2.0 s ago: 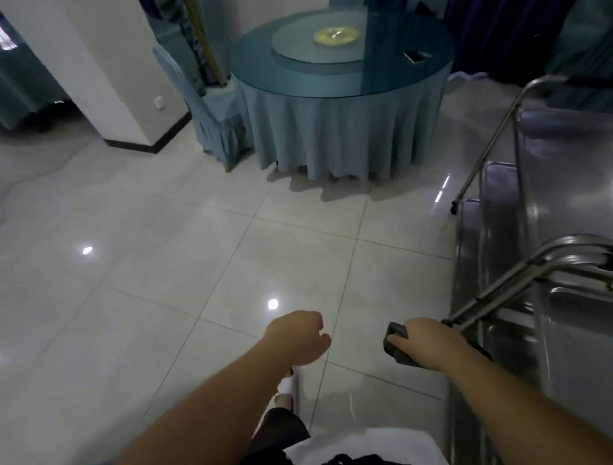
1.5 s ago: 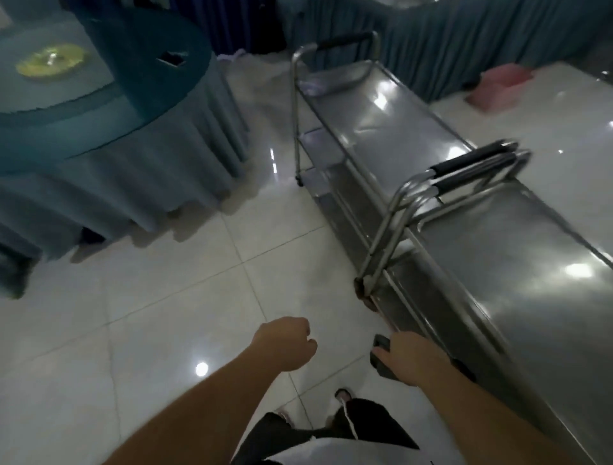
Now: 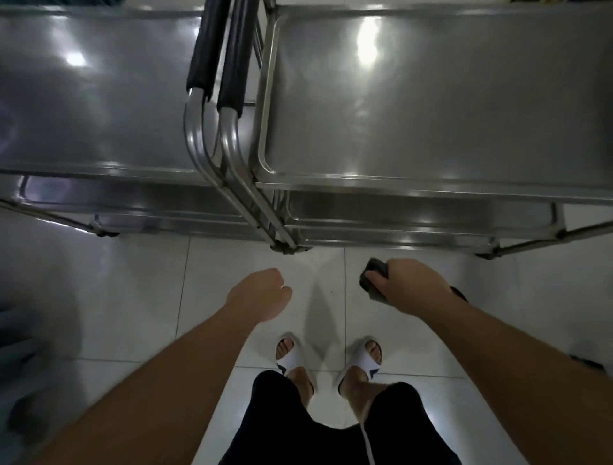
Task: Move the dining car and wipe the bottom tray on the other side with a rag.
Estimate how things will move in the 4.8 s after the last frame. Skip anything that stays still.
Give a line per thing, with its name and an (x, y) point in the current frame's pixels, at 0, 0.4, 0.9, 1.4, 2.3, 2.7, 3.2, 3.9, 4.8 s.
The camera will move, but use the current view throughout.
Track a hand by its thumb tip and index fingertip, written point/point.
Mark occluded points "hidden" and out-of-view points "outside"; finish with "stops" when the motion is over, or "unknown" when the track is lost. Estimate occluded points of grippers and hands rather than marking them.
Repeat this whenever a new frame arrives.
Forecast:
dark gray rag: (377, 281) (340, 245) (330, 200) (387, 208) (418, 161) (368, 146) (355, 173) (331, 208) (419, 212)
left hand: (284, 287)/(280, 282) (277, 225)/(271, 223) (279, 203)/(277, 202) (276, 206)/(275, 212) (276, 205)/(282, 211) (279, 206)/(279, 214) (276, 206)/(282, 213) (279, 207)/(280, 214) (288, 226)/(281, 223)
right hand: (368, 272)/(388, 286) (334, 234)/(347, 248) (310, 190)/(322, 190) (374, 202)/(377, 192) (401, 163)/(403, 164) (346, 143)/(351, 135) (341, 173)/(340, 163) (316, 215)/(311, 204) (398, 208)/(403, 195)

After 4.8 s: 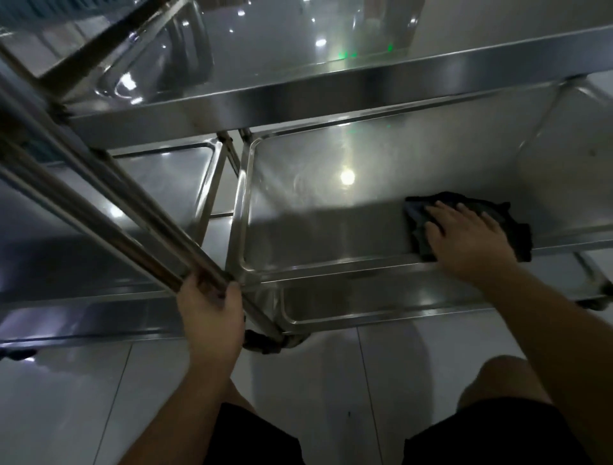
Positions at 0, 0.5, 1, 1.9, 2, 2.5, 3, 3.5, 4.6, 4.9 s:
dark gray rag: (467, 226) (455, 231) (500, 218) (409, 179) (470, 168) (467, 220) (575, 211) outside (476, 151) (525, 153)
left hand: (232, 283)/(218, 278) (385, 215)/(375, 200) (386, 234)/(363, 209) (383, 237)/(357, 214) (383, 237)/(357, 212) (381, 237)/(356, 210) (422, 219)/(389, 202) (467, 217)/(438, 191) stops
right hand: (427, 224)/(426, 209) (420, 237)/(411, 219) (463, 221)/(451, 204) (388, 179)/(375, 174) (445, 170)/(433, 162) (436, 232)/(419, 218) (531, 207)/(525, 192) outside (446, 155)/(442, 143) (494, 152)/(491, 140)

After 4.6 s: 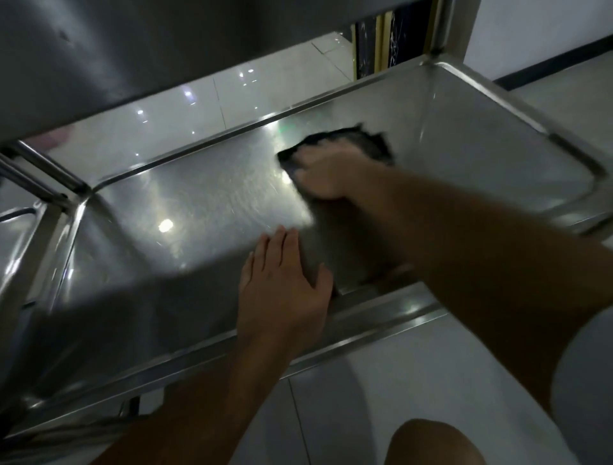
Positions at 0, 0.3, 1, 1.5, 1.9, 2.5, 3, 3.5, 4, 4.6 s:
dark gray rag: (335, 159) (384, 153) (438, 227) (503, 225) (408, 287) (318, 397) (272, 391) (262, 368) (223, 351) (201, 376)
left hand: (321, 261)/(290, 225) (318, 259)/(290, 226) (318, 259)/(288, 225) (324, 258)/(288, 225) (307, 261)/(285, 227) (235, 391)/(243, 331) (189, 446)/(205, 403) (211, 408)/(214, 384) (192, 427)/(193, 402) (139, 417)/(142, 406)
right hand: (299, 172)/(301, 156) (347, 159)/(350, 143) (389, 242)/(388, 210) (440, 215)/(460, 207) (354, 274)/(375, 283) (301, 372)/(328, 395) (259, 365)/(281, 385) (249, 348)/(269, 354) (206, 334)/(231, 346) (165, 406)/(168, 379)

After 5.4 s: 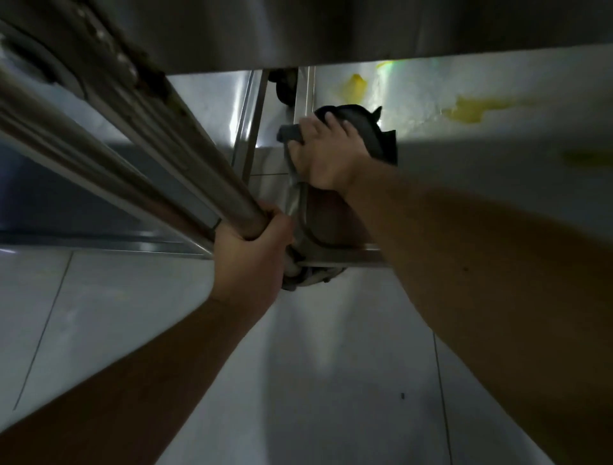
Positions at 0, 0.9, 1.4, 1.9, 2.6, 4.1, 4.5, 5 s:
dark gray rag: (340, 142) (331, 203) (578, 218) (399, 215) (561, 223) (553, 157) outside outside
left hand: (290, 222)/(279, 233) (287, 220)/(286, 232) (282, 218)/(279, 236) (285, 220)/(285, 233) (495, 263)/(482, 267) (486, 214)/(454, 181) (488, 214)/(458, 177) (552, 196)/(498, 183)
right hand: (293, 142)/(305, 116) (287, 208)/(289, 173) (522, 209)/(533, 177) (357, 237)/(353, 197) (516, 243)/(490, 202) (512, 158)/(507, 130) outside outside

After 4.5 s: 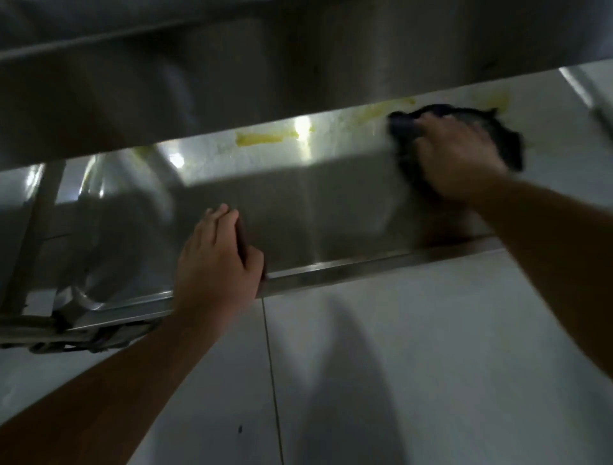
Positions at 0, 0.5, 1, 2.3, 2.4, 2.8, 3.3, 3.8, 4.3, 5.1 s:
dark gray rag: (455, 148) (420, 204) outside (565, 140) (594, 162) (435, 216) (580, 210) (429, 242) (423, 286) hidden
left hand: (249, 245)/(231, 212) (281, 223)/(262, 213) (356, 216)/(333, 190) (364, 225)/(334, 191) (365, 224)/(334, 191) (362, 218)/(332, 191) (359, 217)/(333, 192) (356, 215)/(335, 193) (287, 330)/(283, 297) unknown
right hand: (422, 141)/(421, 127) (380, 213)/(377, 183) (570, 173)/(584, 158) (516, 125)/(530, 107) (542, 137)/(566, 122) (394, 252)/(397, 220) (522, 198)/(550, 186) (376, 262)/(399, 248) (336, 279)/(382, 283) unknown

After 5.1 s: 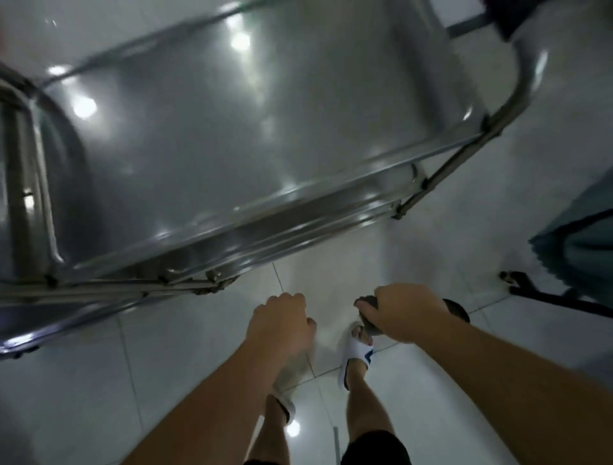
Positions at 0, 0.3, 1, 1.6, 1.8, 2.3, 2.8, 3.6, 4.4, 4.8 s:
dark gray rag: (374, 314) (504, 256) outside outside outside outside outside outside outside (249, 23)
left hand: (308, 314)/(301, 305) (421, 239)/(400, 227) outside outside outside outside outside outside outside (295, 2)/(304, 18)
right hand: (359, 302)/(382, 310) (487, 230)/(520, 261) outside outside outside outside outside outside outside (257, 24)/(245, 29)

